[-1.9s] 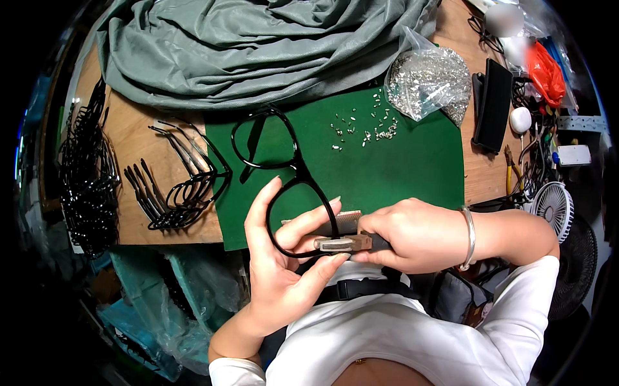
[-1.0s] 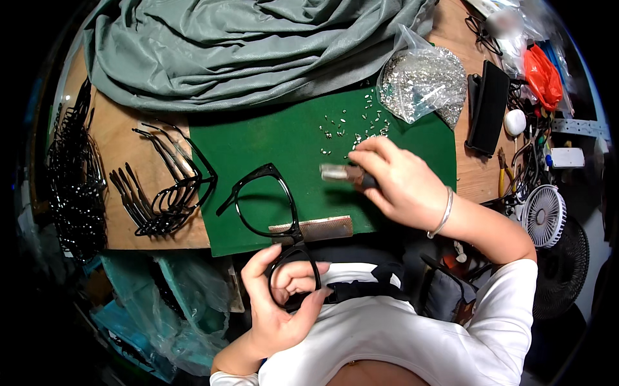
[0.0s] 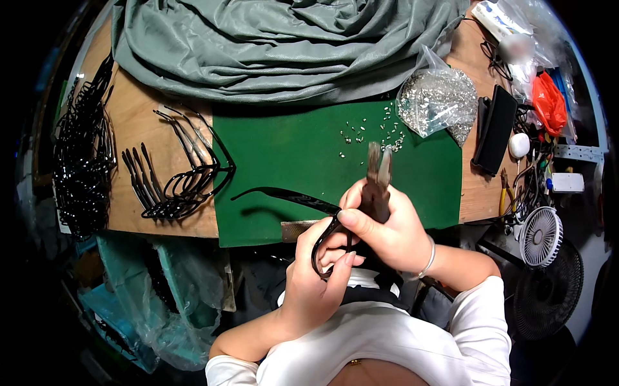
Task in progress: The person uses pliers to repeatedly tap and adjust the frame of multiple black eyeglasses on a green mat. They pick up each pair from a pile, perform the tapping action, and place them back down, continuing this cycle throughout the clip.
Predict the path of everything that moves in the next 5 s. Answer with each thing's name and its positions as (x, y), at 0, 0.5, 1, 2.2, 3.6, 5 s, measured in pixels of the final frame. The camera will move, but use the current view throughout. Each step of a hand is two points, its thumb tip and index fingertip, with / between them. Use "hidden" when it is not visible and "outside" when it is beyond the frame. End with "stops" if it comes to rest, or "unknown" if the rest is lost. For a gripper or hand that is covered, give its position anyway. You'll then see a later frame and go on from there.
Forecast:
pliers with dark handles: (375, 191) (365, 187) (374, 250) (361, 199) (360, 197) hidden
black eyeglass frame: (327, 236) (330, 250) (316, 269) (274, 199) hidden hidden
small stack of black eyeglass frames: (186, 183) (186, 183) (186, 183) (186, 183) (107, 116) hidden
gray-green cloth: (285, 48) (285, 48) (285, 48) (285, 48) (285, 48) outside
left hand: (348, 258)/(330, 218) (346, 275)/(331, 229) (327, 296)/(329, 249) (288, 229)/(275, 190) (106, 136)/(107, 138) outside
right hand: (344, 212)/(348, 213) (341, 224)/(344, 222) (368, 270)/(371, 261) (359, 215)/(363, 198) (348, 211)/(353, 196) (354, 118)/(355, 130)

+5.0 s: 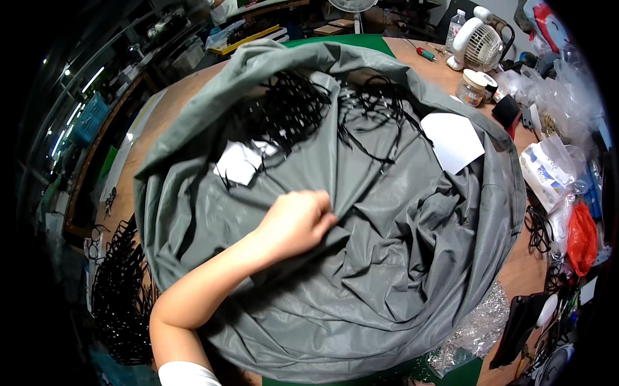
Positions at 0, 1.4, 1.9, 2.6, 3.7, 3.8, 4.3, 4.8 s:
pliers with dark handles: hidden (410, 382) outside outside outside outside outside outside
gray-green cloth: (334, 217) (320, 372) stops
tangled bunch of black eyeglass frames: (285, 111) (311, 316) (318, 322) stops
black eyeglass frame: hidden hidden hidden (268, 340) outside outside outside outside
left hand: (332, 215)/(320, 210) (306, 361)/(313, 338) outside (279, 339)/(297, 332) outside outside outside outside
right hand: (385, 384)/outside outside outside outside outside outside outside outside

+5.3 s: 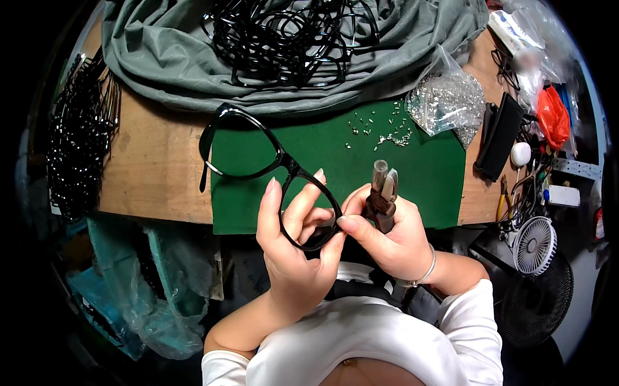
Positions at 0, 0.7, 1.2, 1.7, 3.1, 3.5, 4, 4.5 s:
pliers with dark handles: (381, 203) (370, 256) (349, 250) (346, 176) (382, 184) (372, 171) (365, 246) (357, 239)
black eyeglass frame: (283, 164) (295, 174) (294, 170) (280, 179) (329, 223) (327, 249) (308, 262) (313, 261)
left hand: (344, 231)/(278, 182) (331, 270)/(267, 178) (329, 261)/(268, 173) (319, 258)/(266, 182) (348, 247)/(331, 203) (341, 272)/(332, 215) (321, 291)/(328, 249) (329, 285)/(331, 241)
right hand: (343, 222)/(346, 217) (363, 280)/(362, 265) (345, 272)/(366, 252) (358, 189)/(359, 152) (341, 200)/(347, 198) (343, 212)/(345, 212) (360, 271)/(364, 259) (354, 253)/(371, 236)

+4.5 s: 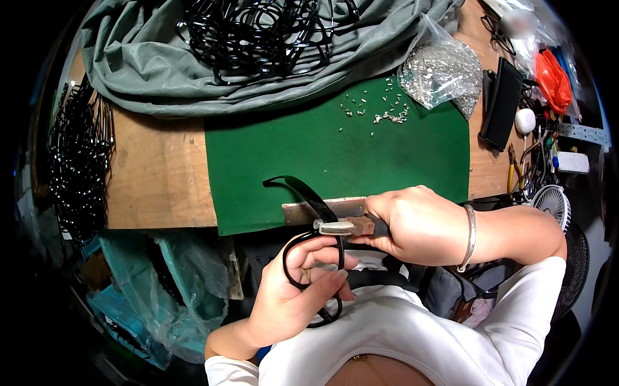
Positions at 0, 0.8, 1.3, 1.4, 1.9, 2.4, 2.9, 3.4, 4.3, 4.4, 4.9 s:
pliers with dark handles: (362, 226) (369, 172) (351, 170) (331, 154) (358, 169) (359, 137) (370, 125) (396, 187) (368, 242) (364, 243) (377, 198)
black eyeglass frame: (319, 253) (188, 167) (189, 195) stops
black eyeglass frame: hidden hidden (352, 31) (376, 8) (302, 151) (273, 171) (283, 163) (292, 150) (295, 158) (295, 158) (292, 150)
left hand: (336, 278)/(333, 231) (198, 165)/(189, 148) (312, 27)/(307, 43) (325, 12)/(342, 40) (348, 246)/(269, 161) (346, 248)/(246, 181) (349, 242)/(259, 174) (359, 219)/(284, 163) (340, 258)/(269, 164) (339, 257)/(270, 164) (338, 236)/(274, 154)
right hand: (359, 241)/(376, 221) (363, 188)/(374, 174) (353, 180)/(344, 153) (349, 166)/(334, 135) (375, 179)/(358, 139) (370, 149)/(369, 136) (379, 142)/(382, 128) (361, 211)/(368, 197) (369, 272)/(373, 256) (366, 269)/(378, 252) (377, 225)/(369, 196)

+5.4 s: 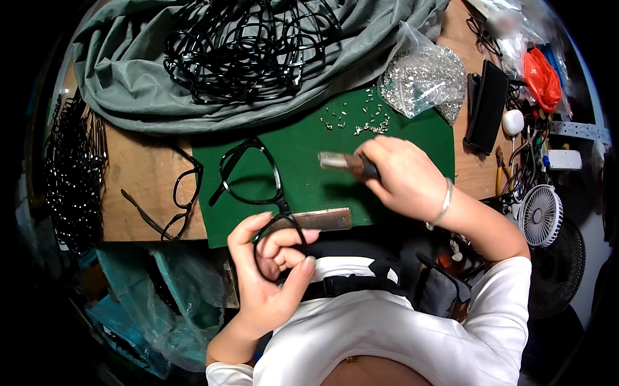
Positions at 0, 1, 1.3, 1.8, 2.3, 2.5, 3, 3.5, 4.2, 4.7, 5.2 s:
pliers with dark handles: (356, 165) (364, 168) (351, 160) (354, 162) (359, 166) (351, 168) (366, 235) (353, 232) (357, 178) (364, 180) (372, 179)
black eyeglass frame: (277, 205) (315, 228) (314, 237) (318, 238) (317, 240) (314, 254) (299, 266) (308, 268) (251, 239) (172, 175) (172, 197)
left hand: (312, 261)/(266, 206) (338, 248)/(315, 205) (335, 258)/(320, 206) (337, 264)/(323, 210) (339, 263)/(321, 212) (334, 271)/(317, 215) (315, 288)/(316, 239) (327, 282)/(324, 238) (281, 259)/(264, 216) (186, 172)/(171, 152) (209, 64)/(206, 67)
right hand: (367, 177)/(366, 156) (326, 198)/(331, 201) (328, 198)/(334, 206) (336, 204)/(340, 209) (330, 208)/(337, 213) (331, 207)/(333, 216) (360, 257)/(365, 249) (351, 250)/(360, 230) (349, 198)/(353, 185) (355, 200)/(361, 187) (374, 192)/(375, 173)

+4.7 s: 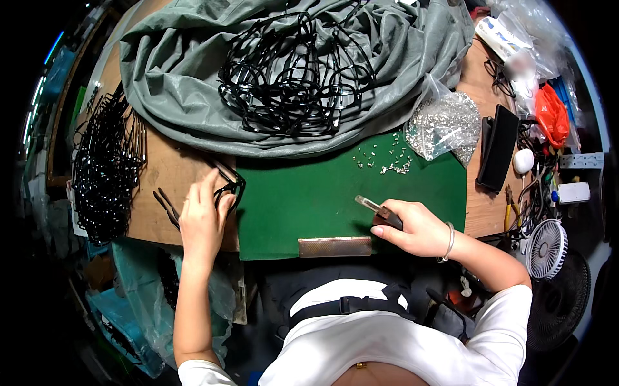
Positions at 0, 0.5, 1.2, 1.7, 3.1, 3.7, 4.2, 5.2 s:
pliers with dark handles: (384, 213) (391, 212) (392, 179) (382, 167) (376, 273) (385, 235) (380, 186) (374, 200)
black eyeglass frame: (222, 191) (226, 210) stops
black eyeglass frame: hidden (275, 119) (313, 226) (307, 211) (323, 204) (319, 195) (317, 244) (340, 258)
left hand: (229, 190)/(216, 170) (269, 104)/(266, 105) (340, 288)/(284, 226) (350, 276)/(289, 215) (354, 281)/(301, 205) (351, 268)/(305, 201) (339, 294)/(298, 229) (356, 281)/(347, 236)
right hand: (375, 229)/(381, 219) (391, 224)/(394, 207) (395, 189)/(397, 179) (394, 178)/(396, 168) (373, 294)/(382, 280) (381, 259)/(384, 241) (391, 196)/(392, 187) (353, 232)/(358, 234)

